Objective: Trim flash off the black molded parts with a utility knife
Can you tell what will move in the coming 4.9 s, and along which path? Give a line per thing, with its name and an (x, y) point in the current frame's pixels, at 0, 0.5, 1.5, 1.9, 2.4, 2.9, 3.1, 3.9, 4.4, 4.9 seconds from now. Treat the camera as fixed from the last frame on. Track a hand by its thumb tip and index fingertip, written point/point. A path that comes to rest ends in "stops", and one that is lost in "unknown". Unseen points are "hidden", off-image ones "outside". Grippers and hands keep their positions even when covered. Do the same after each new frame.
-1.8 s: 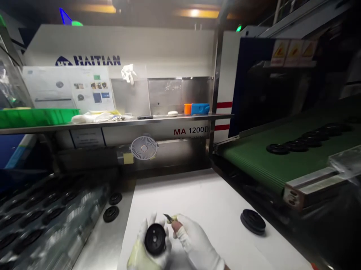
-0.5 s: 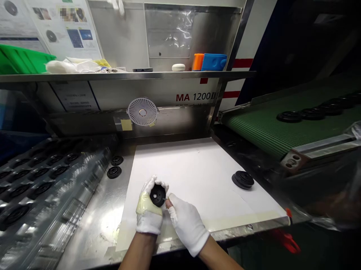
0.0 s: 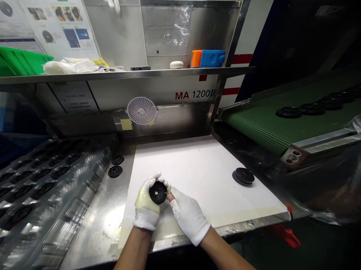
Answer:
utility knife: (168, 193) (168, 193) (168, 194) (170, 190) (165, 198) (164, 200) (165, 197) (170, 192) (168, 191) (165, 196)
right hand: (169, 194)/(167, 196) (163, 200)/(162, 203) (170, 195)/(170, 202) (170, 194)/(170, 200) (167, 198)/(167, 205) (167, 200)/(167, 207) (167, 198)/(167, 205) (171, 195)/(169, 200) (171, 197)/(168, 201) (166, 200)/(166, 207)

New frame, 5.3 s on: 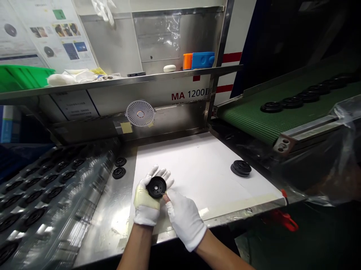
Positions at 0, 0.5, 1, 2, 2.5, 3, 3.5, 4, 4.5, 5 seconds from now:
utility knife: (164, 194) (160, 199) (182, 191) (228, 169) (253, 157) (265, 97) (241, 106) (190, 163) (175, 189) (169, 191)
round black molded part: (157, 187) (156, 187) (158, 187) (166, 187) (117, 178) stops
round black molded part: (271, 107) (271, 107) (271, 107) (271, 107) (271, 107) (255, 113) (241, 118) (202, 154) (163, 191) (160, 192)
left hand: (152, 176)/(154, 167) (152, 172)/(151, 172) (153, 176)/(153, 171) (160, 167)/(164, 163) (136, 183)/(135, 178) unknown
right hand: (167, 195)/(166, 202) (164, 199)/(164, 206) (172, 188)/(180, 198) (164, 198)/(162, 202) (243, 138)/(237, 140) (259, 108)/(265, 102) (247, 112)/(244, 115) (192, 167)/(191, 169) (178, 189)/(178, 196) (171, 192)/(170, 197)

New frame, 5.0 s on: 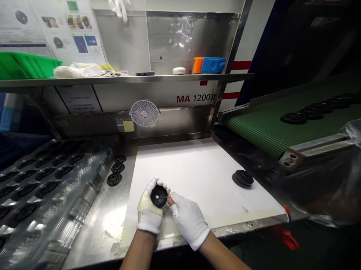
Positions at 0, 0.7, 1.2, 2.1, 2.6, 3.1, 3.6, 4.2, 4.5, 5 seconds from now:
round black molded part: (159, 197) (157, 191) (159, 195) (160, 191) (163, 190) (163, 194) (162, 195) (165, 195) (163, 194) (163, 190)
left hand: (158, 181)/(156, 180) (153, 178)/(152, 175) (157, 179)/(156, 177) (156, 178)/(156, 174) (160, 175)/(160, 174) (160, 178)/(161, 175) (160, 182)/(161, 175) (162, 180)/(164, 174) (160, 177)/(160, 176) (158, 174)/(159, 174)
right hand: (170, 199)/(169, 203) (166, 200)/(166, 206) (171, 200)/(170, 206) (167, 203)/(167, 210) (172, 201)/(170, 207) (174, 202)/(172, 207) (175, 202)/(172, 206) (176, 202)/(174, 205) (173, 204)/(172, 211) (175, 200)/(172, 207)

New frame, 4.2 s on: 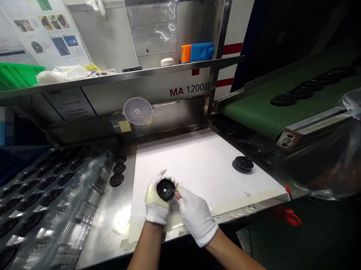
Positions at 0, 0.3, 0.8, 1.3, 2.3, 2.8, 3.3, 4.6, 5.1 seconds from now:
utility knife: (176, 191) (171, 196) (174, 190) (180, 193) (188, 181) (183, 192) (179, 204) hidden hidden
round black molded part: (166, 189) (164, 189) (164, 185) (164, 185) (166, 180) (178, 177) (134, 185) (112, 187) (112, 187)
left hand: (161, 175)/(163, 169) (159, 172)/(160, 172) (157, 170)/(158, 170) (156, 170)/(157, 169) (157, 168)/(158, 167) (171, 167)/(171, 162) (137, 171)/(134, 166) (108, 175)/(119, 169) unknown
right hand: (178, 195)/(176, 198) (174, 197)/(174, 204) (176, 193)/(174, 200) (171, 193)/(177, 199) (189, 179)/(185, 188) unknown

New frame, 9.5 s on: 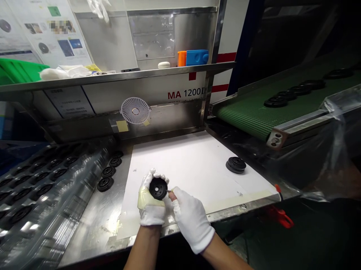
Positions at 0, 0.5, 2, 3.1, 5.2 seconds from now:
utility knife: (170, 191) (165, 198) (169, 195) (164, 198) (178, 194)
right hand: (172, 195)/(171, 202) (169, 200)/(168, 206) (172, 197)/(170, 202) (167, 200)/(166, 208) (180, 194)/(178, 206)

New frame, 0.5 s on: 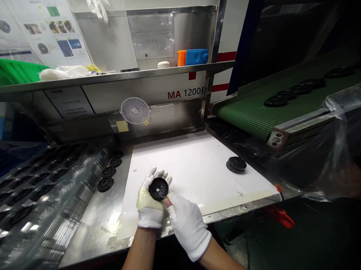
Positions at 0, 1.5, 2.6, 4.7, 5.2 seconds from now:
utility knife: (165, 198) (169, 194) (164, 198) (178, 194) (187, 195)
right hand: (169, 200)/(168, 206) (171, 197)/(170, 202) (167, 200)/(166, 208) (180, 194)/(178, 206) (192, 192)/(191, 205)

